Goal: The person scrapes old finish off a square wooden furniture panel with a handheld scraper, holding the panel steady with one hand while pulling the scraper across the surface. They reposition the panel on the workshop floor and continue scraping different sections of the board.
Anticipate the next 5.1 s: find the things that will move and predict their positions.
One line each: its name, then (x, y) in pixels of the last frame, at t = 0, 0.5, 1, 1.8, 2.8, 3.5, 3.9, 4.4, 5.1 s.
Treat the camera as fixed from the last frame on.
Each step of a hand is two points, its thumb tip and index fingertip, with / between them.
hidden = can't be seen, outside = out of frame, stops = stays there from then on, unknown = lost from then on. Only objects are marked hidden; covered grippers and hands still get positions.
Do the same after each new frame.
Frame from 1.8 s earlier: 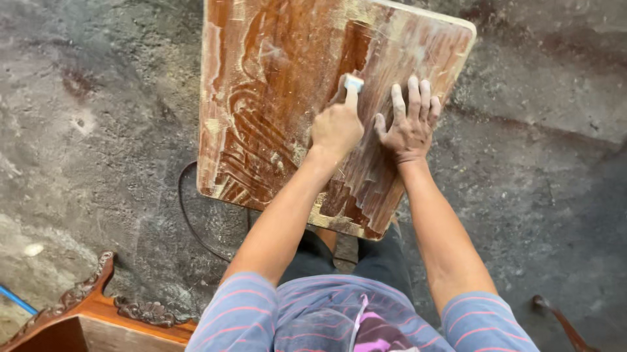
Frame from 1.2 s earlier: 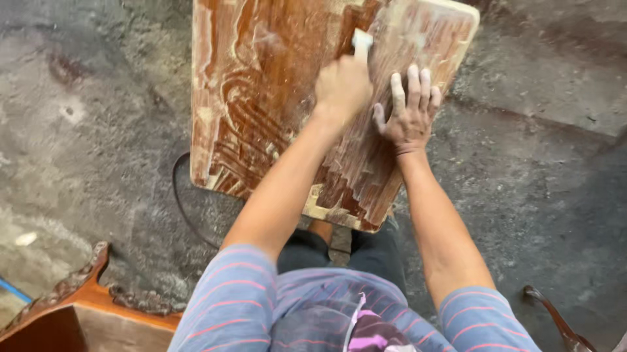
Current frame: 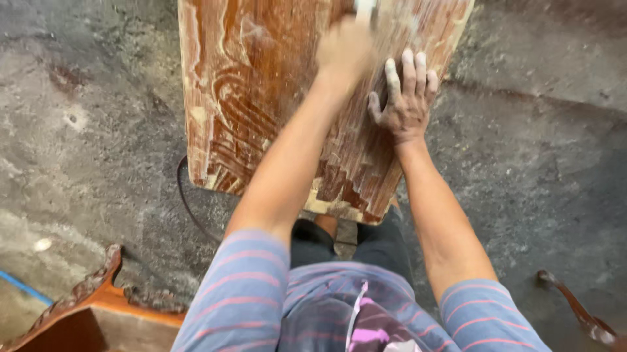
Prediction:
handheld scraper: (364, 9) (362, 17) (366, 17) (372, 16) (373, 7) (360, 58) (303, 140) (346, 181) (266, 232)
left hand: (362, 56)/(359, 41) (359, 41)/(360, 21) (370, 31)/(367, 21) (371, 44)/(368, 26) (375, 36)/(374, 23) (360, 80)/(359, 60) (305, 160)/(293, 134) (341, 211)/(332, 199) (247, 250)/(243, 222)
right hand: (375, 94)/(392, 62) (372, 96)/(388, 62) (373, 96)/(390, 61) (373, 99)/(389, 65) (373, 96)/(392, 62) (370, 91)/(388, 55) (379, 111)/(390, 88) (346, 188)/(345, 176) (265, 248)/(276, 228)

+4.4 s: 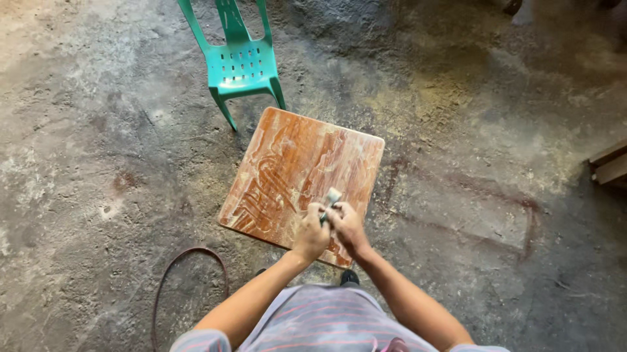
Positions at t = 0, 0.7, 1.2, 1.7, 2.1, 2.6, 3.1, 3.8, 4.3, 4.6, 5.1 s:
handheld scraper: (330, 202) (285, 210) (268, 228) (271, 227) (236, 201) (268, 215) (286, 231) (312, 242) (321, 212) (317, 228) (326, 198)
left hand: (327, 217)/(322, 208) (267, 229)/(267, 218) (269, 225)/(274, 230) (273, 222)/(274, 229) (242, 201)/(244, 207) (269, 215)/(270, 219) (280, 228)/(281, 231) (286, 187)/(275, 165) stops
right hand: (329, 210)/(329, 209) (281, 223)/(291, 209) (266, 245)/(270, 222) (266, 244)/(269, 221) (232, 216)/(235, 197) (263, 228)/(267, 214) (287, 240)/(290, 231) (309, 245)/(314, 241) (316, 231)/(318, 226) (317, 234)/(320, 227) (326, 215)/(325, 216)

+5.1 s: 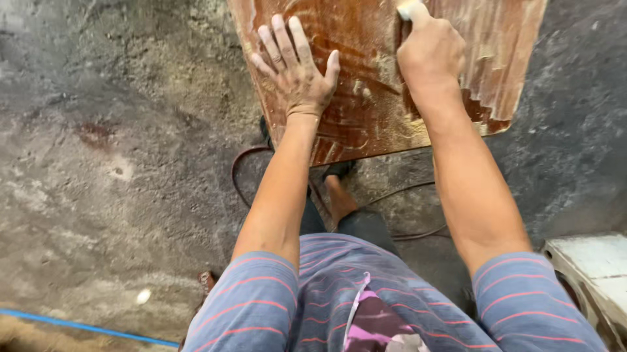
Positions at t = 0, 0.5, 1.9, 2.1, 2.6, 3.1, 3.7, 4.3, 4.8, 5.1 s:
handheld scraper: (410, 12) (413, 56) hidden (417, 25) (412, 6) outside outside (407, 86) (405, 89) (413, 70)
right hand: (425, 50)/(418, 50) (422, 68)/(411, 54) outside (428, 10)/(417, 3) outside outside outside (415, 96)/(406, 82) (408, 117)/(403, 100) (415, 105)/(415, 97)

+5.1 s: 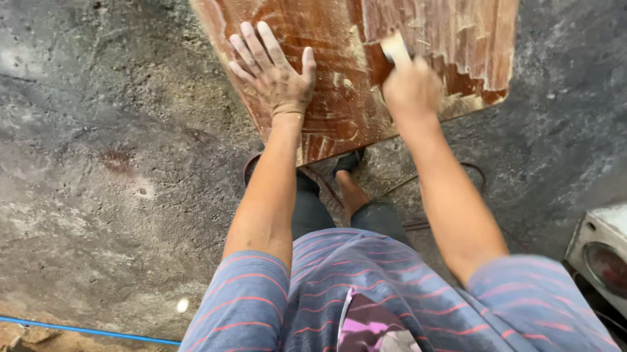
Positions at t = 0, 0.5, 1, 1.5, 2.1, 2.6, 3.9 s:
handheld scraper: (396, 51) (394, 21) outside outside outside outside (388, 45)
left hand: (307, 46)/(259, 23) (307, 45)/(260, 23) (317, 44)/(265, 23) (322, 44)/(266, 23) stops
right hand: (403, 86)/(402, 78) (413, 47)/(404, 40) outside outside outside outside (400, 56)/(385, 54)

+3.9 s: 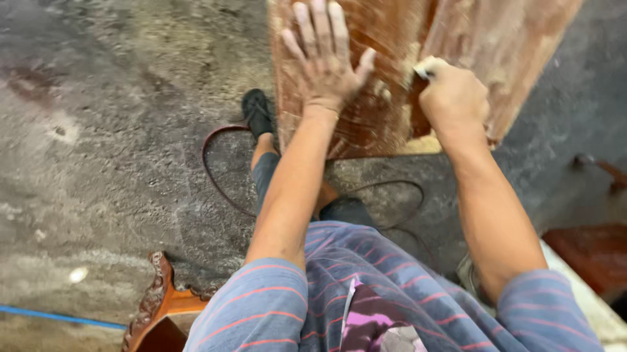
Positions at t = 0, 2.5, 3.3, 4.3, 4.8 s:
handheld scraper: (426, 69) hidden hidden outside outside
right hand: (434, 84)/(419, 76) outside outside outside outside

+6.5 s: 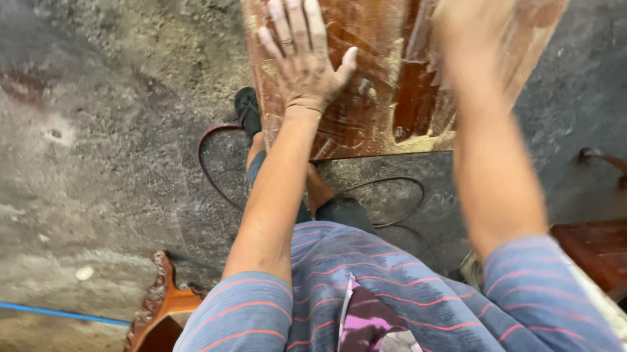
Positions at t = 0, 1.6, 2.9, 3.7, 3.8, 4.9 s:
handheld scraper: hidden hidden outside outside outside (303, 116)
left hand: (350, 46)/(308, 2) (342, 55)/(301, 7) (339, 42)/outside (331, 42)/(294, 1) (332, 40)/(295, 1) (305, 141)/(304, 122)

